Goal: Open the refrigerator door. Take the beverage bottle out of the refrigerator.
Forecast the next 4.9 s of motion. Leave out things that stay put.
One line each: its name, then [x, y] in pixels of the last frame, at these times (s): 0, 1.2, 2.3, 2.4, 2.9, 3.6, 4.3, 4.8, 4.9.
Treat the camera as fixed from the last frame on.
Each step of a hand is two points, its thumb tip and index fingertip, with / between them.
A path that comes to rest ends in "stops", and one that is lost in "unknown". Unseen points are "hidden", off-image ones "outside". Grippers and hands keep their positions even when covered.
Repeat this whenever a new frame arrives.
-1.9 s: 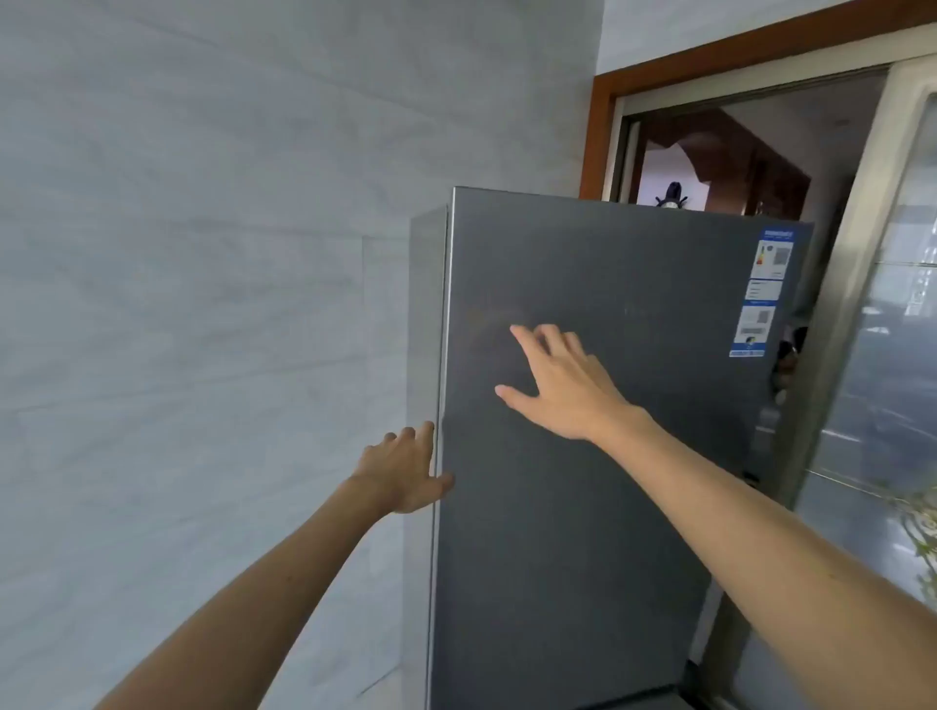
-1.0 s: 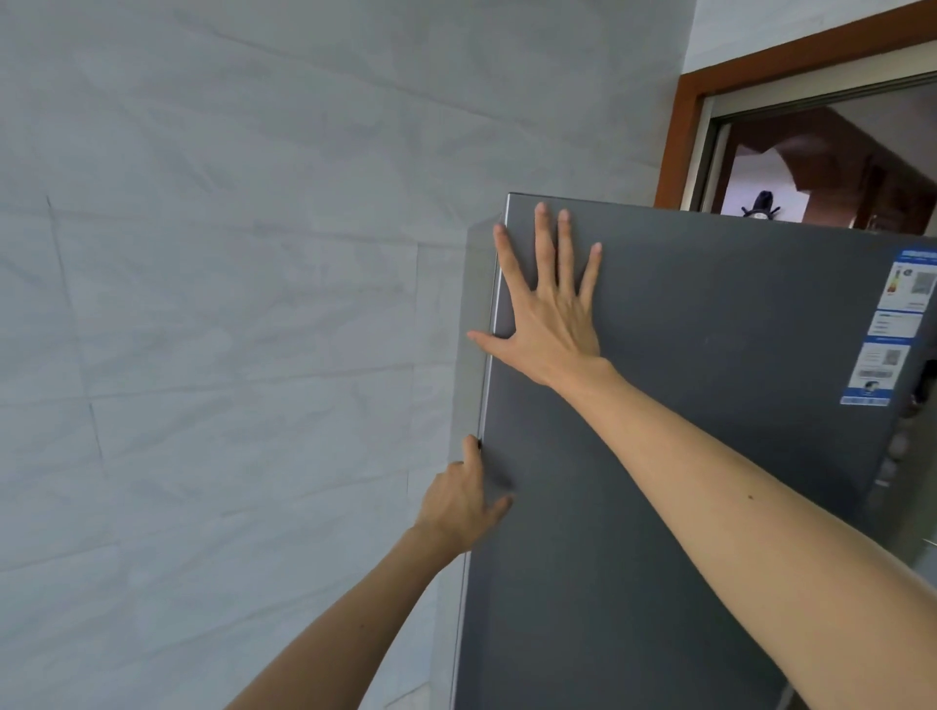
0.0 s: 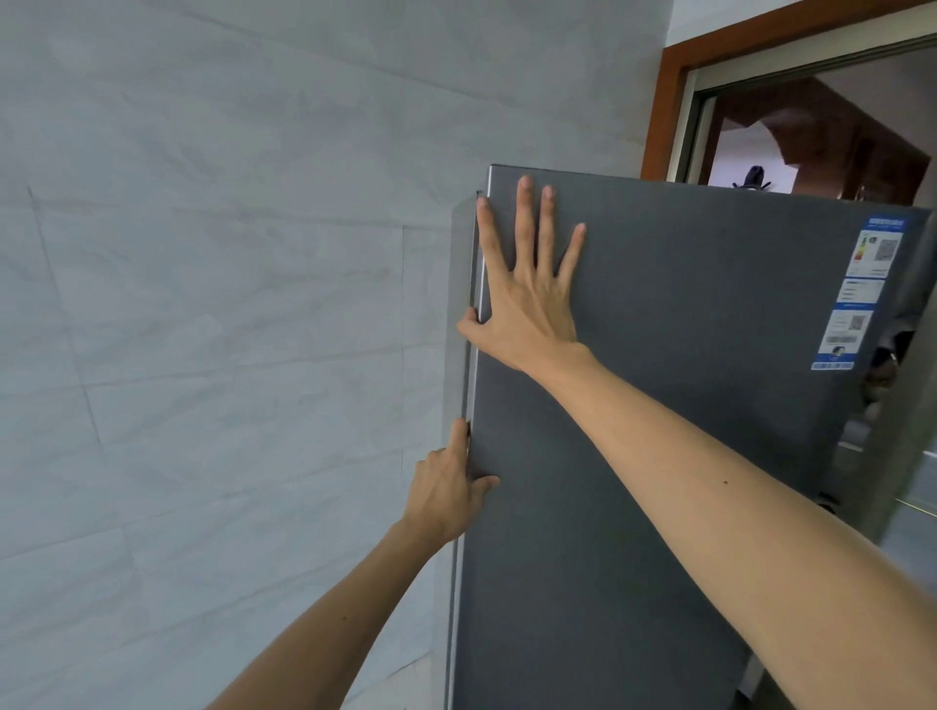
gray refrigerator door: [651, 457] [726, 579] outside outside outside outside outside stops
left hand: [491, 472]/[469, 447] [652, 674]/[582, 519] outside outside outside outside outside outside/[557, 583] [546, 699]/[514, 553]
right hand: [475, 313]/[491, 201] [630, 378]/[720, 194] unknown

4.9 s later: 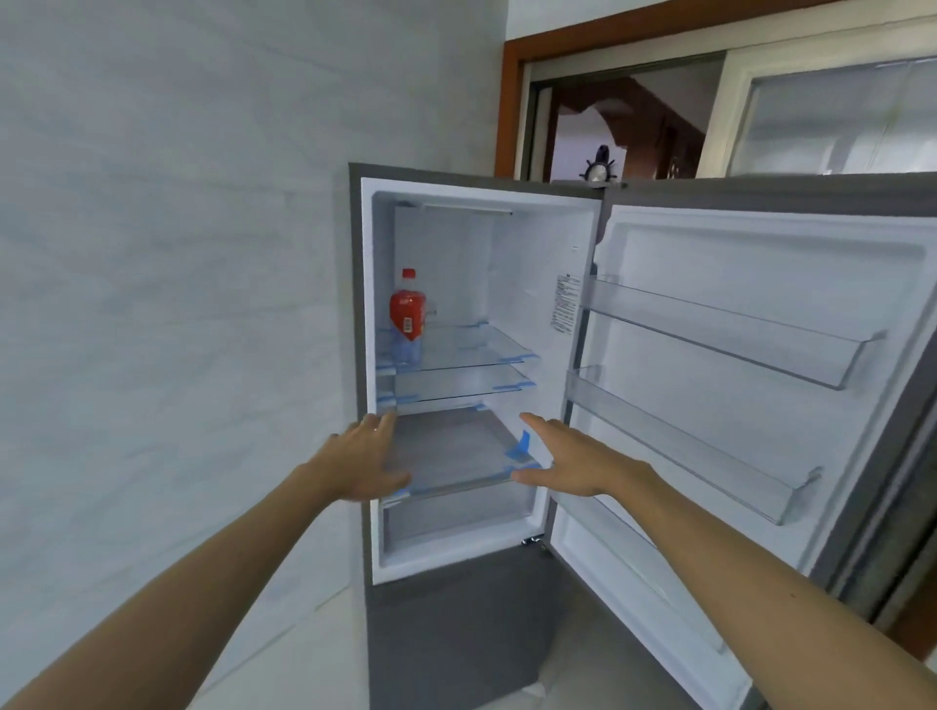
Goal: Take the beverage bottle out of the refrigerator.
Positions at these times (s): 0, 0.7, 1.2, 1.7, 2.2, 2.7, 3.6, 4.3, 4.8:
red-labeled beverage bottle: [407, 319] [407, 319] [407, 319] [407, 319] [407, 319] [410, 322] [432, 309] [445, 304] [447, 313]
red bottle cap: [408, 272] [408, 272] [408, 272] [408, 272] [408, 272] [411, 275] [434, 259] [449, 247] [448, 248]
left hand: [416, 472]/[395, 406] [399, 427]/[386, 378] [425, 399]/[409, 356] [430, 380]/[413, 342] [427, 371]/[407, 342] [424, 369]/[404, 342] [414, 318]/[422, 332] [398, 311]/[425, 329] [389, 317]/[421, 340]
right hand: [511, 476]/[520, 410] [455, 404]/[469, 360] [462, 367]/[469, 330] [445, 344]/[447, 313] [423, 317]/[419, 285] [419, 322]/[412, 293] [436, 302]/[433, 277] [449, 294]/[447, 268] [447, 300]/[451, 273]

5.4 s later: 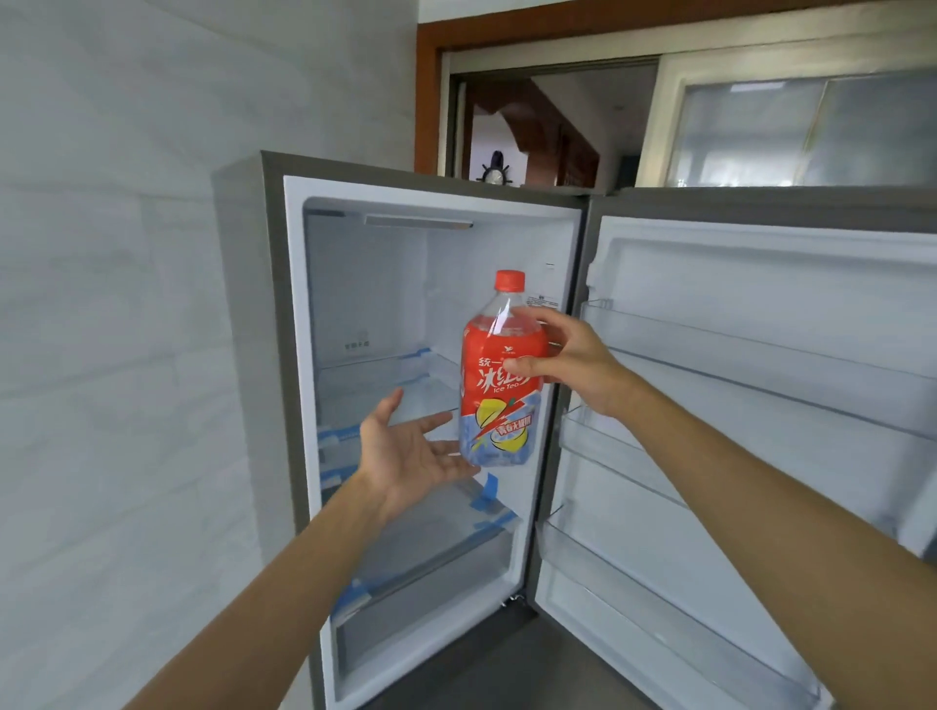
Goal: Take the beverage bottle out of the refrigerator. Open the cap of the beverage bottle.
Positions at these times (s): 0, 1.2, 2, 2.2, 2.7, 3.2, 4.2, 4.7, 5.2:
red-labeled beverage bottle: [502, 381] outside hidden hidden hidden hidden hidden hidden hidden
left hand: [414, 389]/[456, 419] outside unknown
right hand: [504, 362]/[509, 316] outside unknown

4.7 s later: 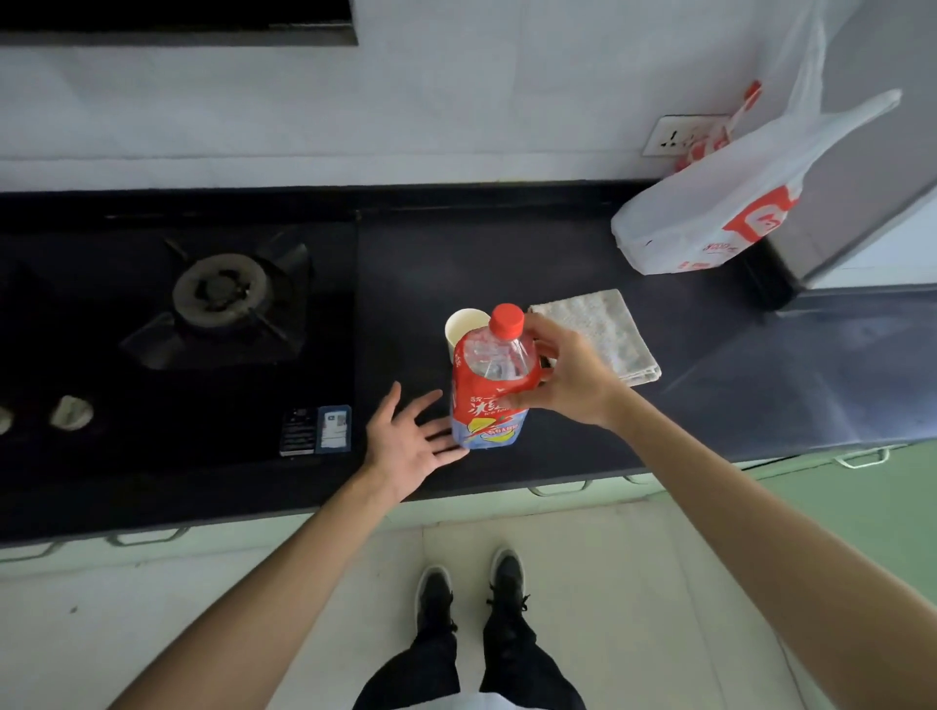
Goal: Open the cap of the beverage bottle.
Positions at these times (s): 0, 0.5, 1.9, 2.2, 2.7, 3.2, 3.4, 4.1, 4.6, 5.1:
red bottle cap: [507, 321] [505, 337] [510, 338] [506, 341] [513, 346] [513, 343] [510, 348] [514, 346] [519, 342] [525, 337]
left hand: [404, 382]/[444, 397] [402, 387]/[447, 398] [528, 410]/[515, 348] [525, 415]/[510, 355] [526, 419]/[514, 351] [527, 420]/[511, 351] [524, 419]/[508, 356] [527, 418]/[512, 353] [520, 420]/[507, 360] [525, 415]/[512, 349]
right hand: [499, 401]/[502, 329] [496, 411]/[497, 338] [469, 336]/[532, 349] [481, 364]/[539, 369] [497, 378]/[491, 344] [481, 362]/[509, 337] [492, 370]/[498, 344] [491, 371]/[511, 344] [479, 353]/[492, 350] [506, 372]/[495, 346]

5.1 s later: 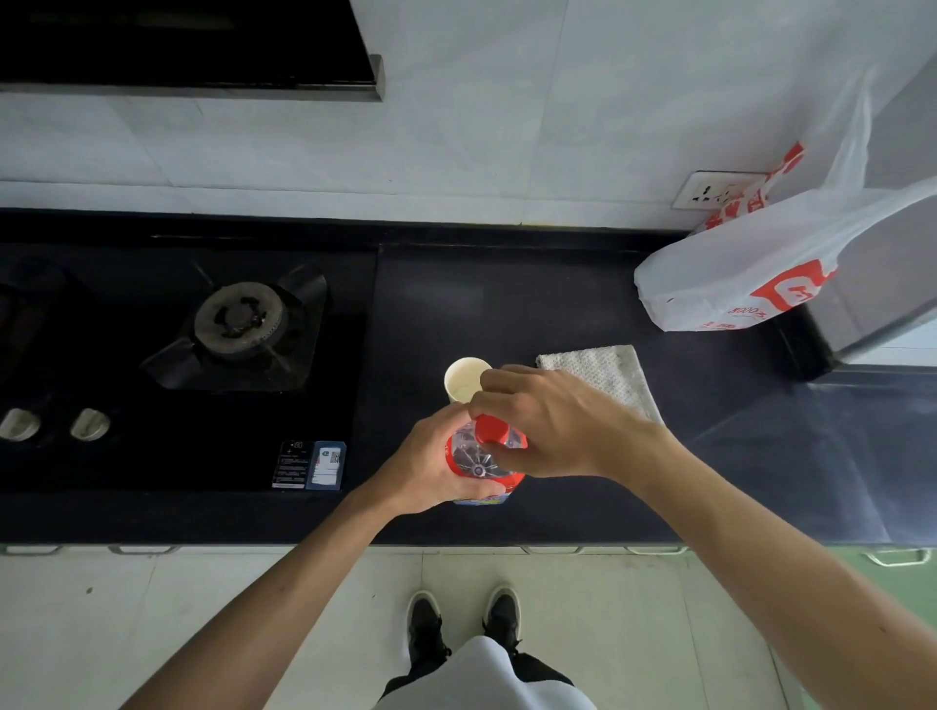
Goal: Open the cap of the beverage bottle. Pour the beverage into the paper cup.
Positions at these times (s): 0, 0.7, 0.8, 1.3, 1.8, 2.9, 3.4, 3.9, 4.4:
red-labeled beverage bottle: [483, 461] [488, 454] [488, 454] [488, 453] [488, 452] [486, 453] [486, 450] [486, 454] [477, 398]
red bottle cap: [492, 427] [564, 444] [572, 452] [565, 481] stops
white paper cup: [467, 379] [467, 379] [467, 379] [467, 379] [467, 379] [467, 379] [473, 372] [519, 355] [560, 309]
left hand: [506, 485]/[500, 413] [507, 488]/[500, 413] [507, 488]/[500, 411] [506, 489]/[497, 412] [505, 489]/[498, 410] [506, 485]/[497, 406] [506, 489]/[491, 402] [498, 493]/[481, 413] [499, 416]/[468, 354]
right hand: [484, 446]/[477, 415] [556, 458]/[578, 449] [566, 468]/[576, 451] [568, 496]/[562, 470] [568, 500]/[559, 470] [468, 420]/[481, 359] [465, 404]/[475, 362] [509, 388]/[519, 340] [542, 333]/[555, 287]

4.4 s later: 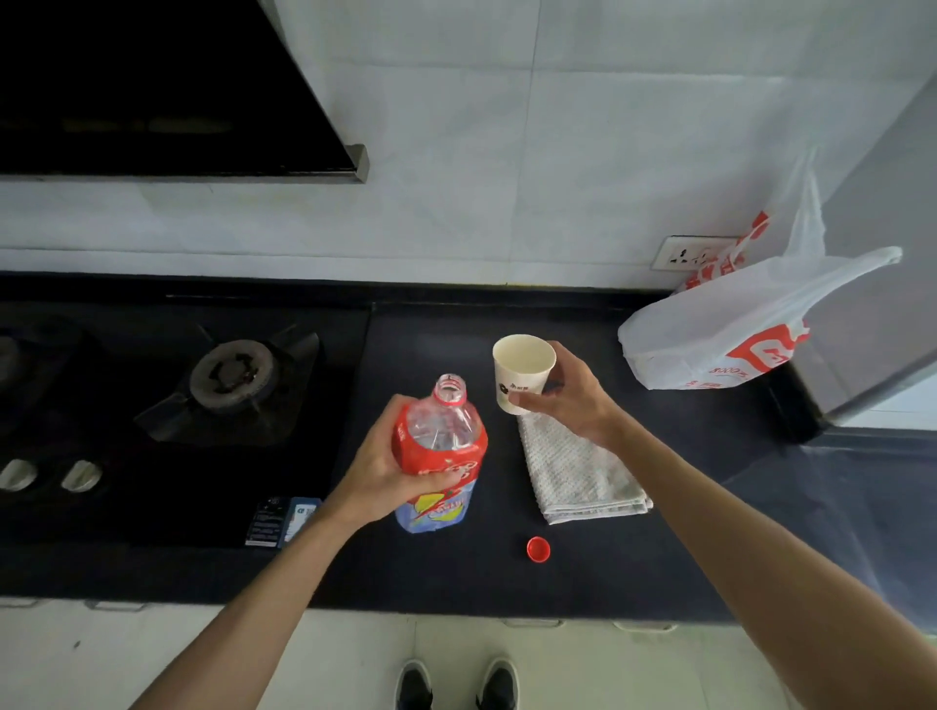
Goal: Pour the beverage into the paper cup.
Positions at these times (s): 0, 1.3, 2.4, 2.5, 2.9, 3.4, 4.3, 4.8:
red-labeled beverage bottle: [438, 461] [326, 127] [282, 91] [284, 94] [281, 93] [279, 100] [347, 224] [361, 296]
white paper cup: [523, 373] [552, 80] [523, 95] [520, 103] [520, 119] [519, 137] [519, 102] [487, 194]
left hand: [457, 480]/[432, 417] [396, 145]/[401, 30] [356, 122]/[391, 22] [358, 126]/[392, 32] [354, 135]/[391, 40] [348, 142]/[385, 49] [375, 234]/[344, 142] [385, 305]/[373, 231]
right hand: [509, 397]/[523, 351] [540, 142]/[544, 60] [520, 154]/[513, 76] [520, 161]/[513, 84] [517, 174]/[510, 99] [516, 188]/[509, 114] [511, 145]/[534, 81] [485, 235]/[506, 172]

